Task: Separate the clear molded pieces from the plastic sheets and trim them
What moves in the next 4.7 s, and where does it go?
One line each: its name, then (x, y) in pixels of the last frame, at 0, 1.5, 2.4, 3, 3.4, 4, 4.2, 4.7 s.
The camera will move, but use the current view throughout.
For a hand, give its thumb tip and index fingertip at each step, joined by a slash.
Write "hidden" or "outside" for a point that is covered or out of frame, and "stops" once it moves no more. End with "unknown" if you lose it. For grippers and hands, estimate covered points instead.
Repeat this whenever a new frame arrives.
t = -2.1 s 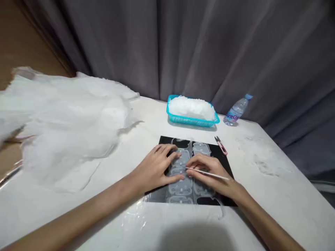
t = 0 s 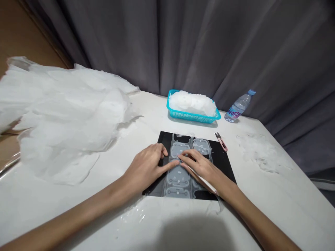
white flat craft knife: (203, 181) (196, 163) (201, 159) (202, 166) (204, 157) (213, 178) (214, 172) (211, 176)
clear molded plastic sheet: (188, 169) (190, 175) (192, 176) (192, 178) (192, 174) (191, 177) stops
clear molded plastic piece: (178, 174) (181, 171) (180, 165) (179, 168) (180, 166) (182, 164) stops
left hand: (180, 161)/(167, 157) (180, 159)/(176, 166) (188, 161)/(177, 157) (192, 164)/(183, 159) (189, 164)/(183, 161) (190, 166)/(186, 163) (188, 161)/(183, 159) (187, 166)/(190, 167)
right hand: (183, 165)/(177, 158) (178, 156)/(177, 164) (190, 156)/(187, 160) (191, 164)/(185, 159) (198, 151)/(192, 143) (193, 166)/(191, 164) (196, 161)/(196, 161) (191, 164)/(190, 163)

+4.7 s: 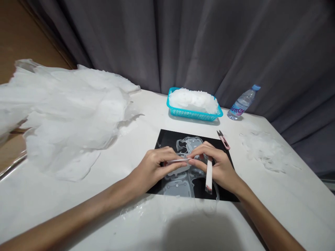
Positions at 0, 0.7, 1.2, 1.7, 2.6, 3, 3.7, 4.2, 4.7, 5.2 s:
white flat craft knife: (209, 175) (205, 171) (208, 172) (217, 173) (231, 176) (224, 177) (220, 180) (228, 179) (222, 186) (220, 187)
clear molded plastic sheet: (188, 175) (188, 175) (188, 175) (189, 169) (185, 156) (186, 156) (186, 158) (186, 158) (186, 157) (186, 155)
clear molded plastic piece: (180, 162) (182, 162) (183, 161) (192, 134) hidden hidden hidden hidden hidden hidden
left hand: (185, 165)/(189, 165) (184, 163)/(181, 169) (181, 161)/(181, 161) (188, 175)/(184, 154) (191, 182)/(194, 173) (189, 189)/(192, 172) (188, 183)/(193, 171) (186, 189)/(192, 170) (184, 187)/(191, 170) (187, 183)/(193, 169)
right hand: (189, 162)/(188, 161) (188, 159)/(185, 152) (189, 158)/(185, 156) (200, 130)/(200, 131) (205, 170)/(204, 170) (201, 173)/(199, 173) (199, 175)/(195, 174) (207, 172)/(202, 173) (200, 174)/(196, 175) (198, 168)/(193, 163)

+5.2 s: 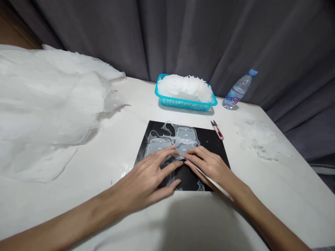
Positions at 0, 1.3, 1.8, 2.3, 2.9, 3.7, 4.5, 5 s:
white flat craft knife: (211, 181) (230, 167) (207, 175) (190, 162) (211, 189) (216, 183) (198, 147) (198, 147)
pink thread snips: (217, 130) (217, 130) (217, 130) (217, 130) (217, 130) (217, 130) (219, 129) (201, 154)
clear molded plastic sheet: (174, 149) (175, 157) (173, 154) (174, 152) (174, 149) stops
clear molded plastic piece: (184, 150) (168, 155) (169, 169) (177, 179) (178, 170) (181, 177) stops
left hand: (176, 178)/(183, 163) (175, 141)/(176, 156) (181, 161)/(180, 153) (185, 177)/(181, 177) (180, 168)/(173, 161) (185, 166)/(184, 168) (186, 166)/(180, 167) (183, 164)/(177, 166)
right hand: (188, 162)/(183, 157) (199, 153)/(194, 152) (193, 149)/(183, 150) (186, 146)/(187, 152) (189, 167)/(187, 167) (192, 160)/(192, 163) (223, 130)/(220, 133) (198, 159)/(190, 154)

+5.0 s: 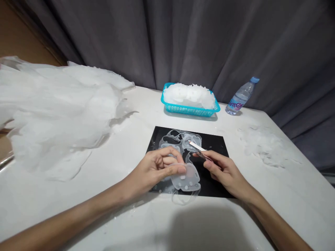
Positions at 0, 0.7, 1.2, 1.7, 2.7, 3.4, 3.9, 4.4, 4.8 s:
pink thread snips: (205, 158) (199, 169) (197, 171) (196, 170) (196, 172) (196, 171) (213, 147) (218, 144) (218, 143)
clear molded plastic piece: (186, 177) (187, 177) (186, 178) (186, 178) (186, 177) (186, 177) (186, 174) (182, 171) (182, 172)
left hand: (188, 167)/(182, 168) (187, 167)/(182, 168) (186, 167)/(182, 168) (186, 167)/(181, 168) (183, 169)/(179, 169) (182, 170)/(179, 170) (185, 167)/(179, 167) (186, 162)/(185, 159) (187, 159)/(183, 154)
right hand: (202, 163)/(195, 158) (195, 172)/(184, 163) (196, 174)/(184, 164) (194, 174)/(184, 164) (194, 176)/(184, 163) (194, 173)/(184, 163) (211, 148)/(206, 141) (215, 143)/(215, 137) (217, 143)/(215, 135)

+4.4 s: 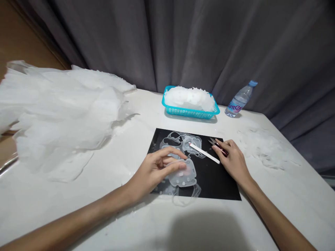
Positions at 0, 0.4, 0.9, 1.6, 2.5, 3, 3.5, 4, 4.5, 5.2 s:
clear molded plastic piece: (183, 173) (183, 173) (182, 169) (185, 164) (188, 168) (189, 166) (186, 164) (185, 163) (188, 167) (188, 172)
left hand: (186, 164)/(185, 160) (187, 161)/(183, 155) (186, 156)/(186, 153) (184, 162)/(181, 151) (186, 167)/(184, 167) (178, 150)/(181, 153) (183, 164)/(181, 158) (181, 156)/(181, 152) (185, 168)/(187, 170) (188, 170)/(189, 173)
right hand: (215, 145)/(215, 139) (216, 145)/(214, 137) (218, 146)/(216, 138) (195, 158)/(196, 160) (195, 159)/(194, 159) (196, 158)/(194, 156) (198, 155)/(195, 155) (198, 158)/(195, 153) (195, 160)/(196, 167) (193, 164)/(196, 169)

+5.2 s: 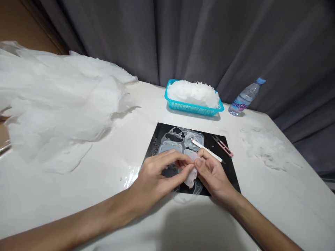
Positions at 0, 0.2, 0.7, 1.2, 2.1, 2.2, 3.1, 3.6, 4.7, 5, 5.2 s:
clear molded plastic piece: (191, 169) (190, 169) (189, 168) (189, 170) (189, 170) (188, 170) (188, 169) (188, 165) (186, 164) (189, 161) (190, 157)
left hand: (191, 166)/(192, 170) (191, 166)/(191, 170) (189, 165)/(189, 172) (187, 165)/(191, 166) (188, 167)/(194, 167) (188, 166)/(193, 167) (187, 166)/(193, 168) (185, 156)/(187, 152) (185, 158)/(182, 153) (181, 146)/(184, 154) (182, 158)/(181, 157)
right hand: (196, 160)/(198, 166) (196, 160)/(198, 166) (194, 160)/(198, 166) (194, 160)/(197, 166) (193, 160)/(195, 165) (192, 160)/(196, 165) (192, 160)/(195, 166) (195, 156)/(196, 161) (196, 155)/(195, 159) (199, 153)/(197, 157) (199, 150)/(198, 153)

